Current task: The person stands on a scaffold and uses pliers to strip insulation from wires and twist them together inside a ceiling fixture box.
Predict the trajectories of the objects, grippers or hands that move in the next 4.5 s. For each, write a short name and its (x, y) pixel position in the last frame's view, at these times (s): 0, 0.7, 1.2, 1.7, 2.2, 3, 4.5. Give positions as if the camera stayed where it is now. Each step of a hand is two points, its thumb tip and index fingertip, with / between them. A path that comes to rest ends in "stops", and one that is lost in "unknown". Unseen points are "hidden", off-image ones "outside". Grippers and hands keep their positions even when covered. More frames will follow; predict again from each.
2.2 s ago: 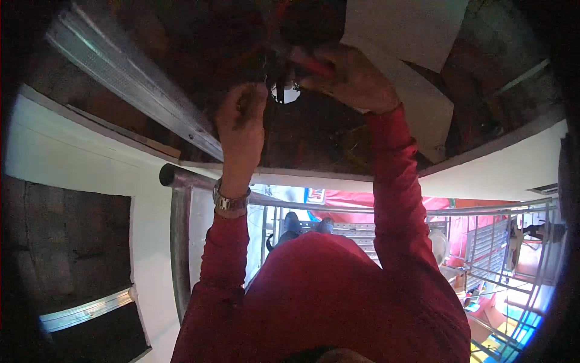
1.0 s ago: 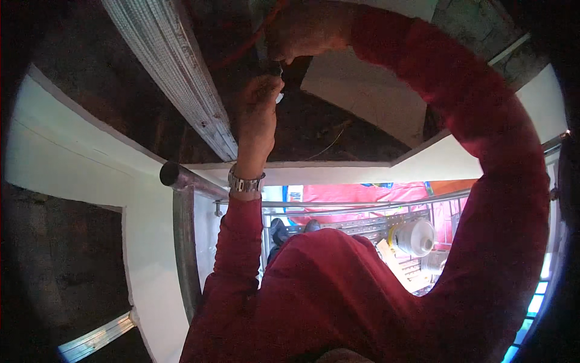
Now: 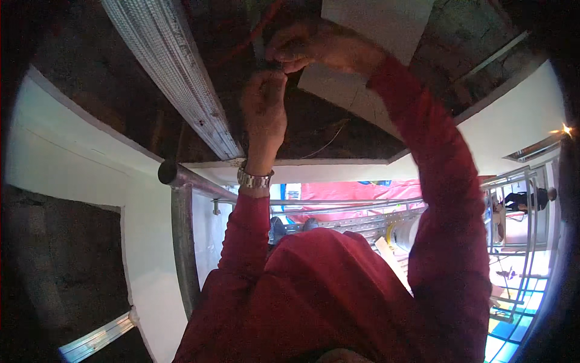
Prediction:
thin twisted metal wire: (282, 72) (293, 71) (275, 73) (279, 76) (276, 75) (286, 77) (287, 82)
left hand: (283, 79)/(281, 81) (292, 84)/(289, 82) (269, 84)/(273, 84) (273, 89)/(280, 89) (265, 88)/(273, 89) (295, 93)/(293, 96) (300, 101)/(292, 94)
right hand: (281, 69)/(271, 63) (288, 62)/(277, 51) (283, 65)/(269, 55) (277, 56)/(277, 56) (297, 44)/(290, 37) (289, 68)/(297, 68) (292, 70)/(293, 74)

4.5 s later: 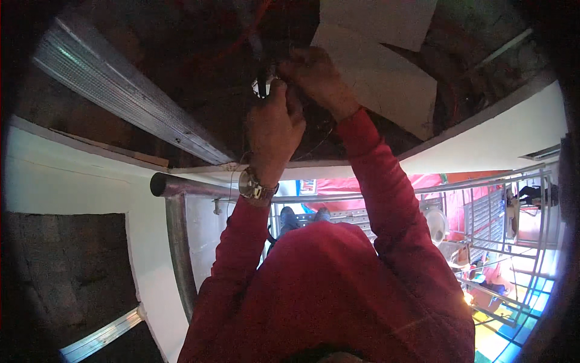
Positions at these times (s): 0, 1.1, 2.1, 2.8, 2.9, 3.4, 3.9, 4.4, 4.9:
red-handled pliers: hidden hidden hidden (342, 48) (337, 59) (305, 90) (305, 85) (308, 79) (309, 85)
thin twisted metal wire: (276, 80) (274, 80) (252, 76) (260, 71) (258, 71) (247, 73) (250, 77) (266, 82) (256, 82)
left hand: (292, 99)/(283, 92) (271, 90)/(272, 93) (237, 86)/(248, 89) (246, 86)/(257, 86) (242, 85)/(255, 86) (229, 87)/(246, 85) (236, 92)/(249, 91) (262, 94)/(266, 93) (242, 92)/(252, 93)
right hand: (280, 67)/(283, 70) (276, 65)/(277, 74) (286, 120)/(288, 110) (335, 77)/(324, 43) (334, 93)/(321, 57) (315, 123)/(298, 89) (316, 111)/(303, 92) (309, 102)/(328, 91) (311, 108)/(306, 92)

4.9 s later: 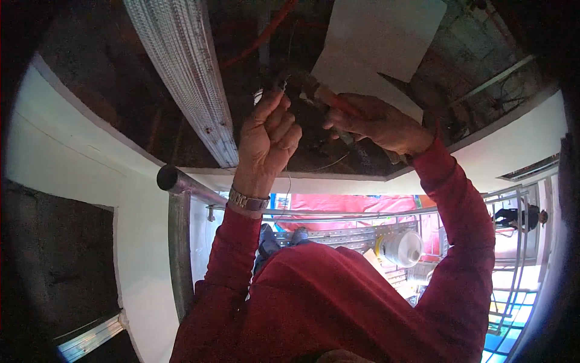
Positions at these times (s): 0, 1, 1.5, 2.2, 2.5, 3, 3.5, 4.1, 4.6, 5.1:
red-handled pliers: (331, 101) (336, 95) (333, 95) (334, 89) (335, 88) (341, 76) (332, 96) (317, 106) (324, 100) (324, 103)
thin twisted metal wire: (284, 89) (285, 87) (284, 88) (281, 83) (283, 85) (301, 93) (292, 92) (288, 87) stops
left hand: (269, 96)/(280, 98) (268, 96)/(281, 98) (271, 95)/(281, 100) (265, 92)/(276, 98) (271, 95)/(280, 101) (303, 103)/(297, 103) (285, 100)/(289, 103) (277, 95)/(287, 100) (279, 95)/(289, 103) (274, 96)/(283, 102)
right hand: (334, 121)/(324, 107) (342, 112)/(334, 109) (339, 111)/(331, 100) (341, 106)/(327, 95) (337, 102)/(326, 99) (342, 96)/(348, 77) (342, 124)/(333, 110) (330, 118)/(311, 98) (331, 115)/(314, 99) (329, 120)/(314, 103)

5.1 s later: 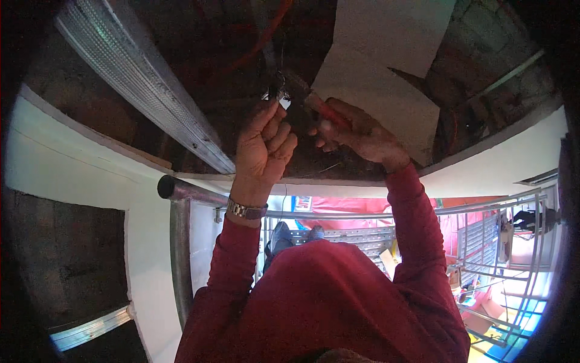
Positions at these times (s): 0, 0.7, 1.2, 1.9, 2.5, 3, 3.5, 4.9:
red-handled pliers: (321, 108) (321, 106) (328, 95) (332, 118) (321, 118) (328, 110) (348, 135) (351, 162)
thin twisted metal wire: (279, 94) (279, 96) (297, 96) (287, 91) (276, 91) (280, 96) (290, 99) (297, 95)
left hand: (266, 105)/(276, 110) (277, 108)/(282, 114) (303, 110)/(297, 105) (273, 103)/(287, 107) (254, 100)/(266, 107) (279, 108)/(281, 112) (281, 107)/(286, 111) (313, 109)/(305, 105)
right hand: (324, 127)/(313, 108) (316, 125)/(316, 100) (333, 117)/(321, 94) (347, 122)/(325, 112) (324, 128)/(306, 131) (321, 130)/(327, 115) (345, 143)/(337, 128) (336, 183)/(340, 172)

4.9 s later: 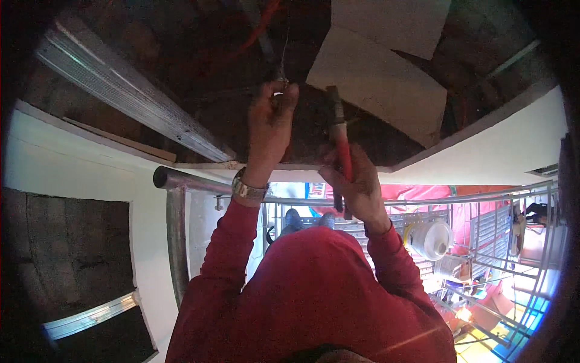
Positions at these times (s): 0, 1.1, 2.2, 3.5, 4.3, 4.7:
red-handled pliers: (342, 145) (325, 148) (307, 193) (342, 136) (346, 129) (349, 131)
thin twisted metal wire: (282, 80) (288, 82) (290, 98) (321, 102) (326, 99) (331, 101)
left hand: (297, 92)/(291, 90) (294, 57)/(300, 51) (304, 70)/(302, 57) (315, 48)/(317, 52) (322, 46)/(318, 56) (329, 49)/(322, 59)
right hand: (326, 167)/(331, 156) (331, 174)/(338, 162) (309, 220)/(313, 209) (331, 162)/(342, 143) (329, 160)/(336, 137) (336, 159)/(345, 133)

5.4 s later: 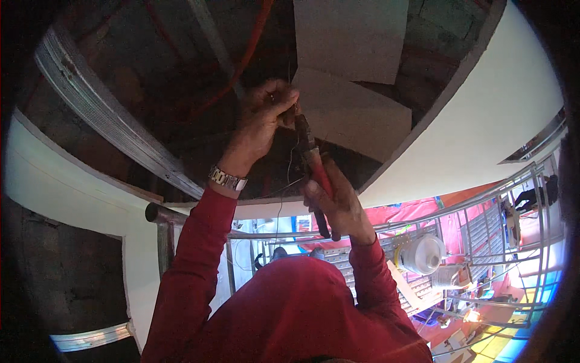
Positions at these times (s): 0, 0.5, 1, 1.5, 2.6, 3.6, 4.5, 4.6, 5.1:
red-handled pliers: (315, 167) (337, 158) (361, 154) (315, 132) (306, 126) (319, 140) (329, 91) (326, 91) (336, 91)
thin twisted metal wire: (296, 136) (315, 142) (316, 104) (333, 111) (334, 110) hidden (341, 101) (339, 102) (334, 107)
left hand: (293, 91)/(294, 99) (304, 89)/(311, 80) (297, 91)/(302, 90) (291, 87)/(290, 83) (288, 94)/(300, 82) (275, 90)/(289, 80) (293, 54)/(274, 60) (292, 53)/(273, 61) (290, 63)/(271, 66)
right hand: (310, 186)/(311, 170) (331, 180)/(338, 154) (334, 179)/(344, 163) (311, 142)/(294, 134) (303, 129)/(288, 122) (312, 148)/(302, 145) (328, 107)/(327, 87) (324, 106)/(327, 90) (329, 106)/(340, 90)

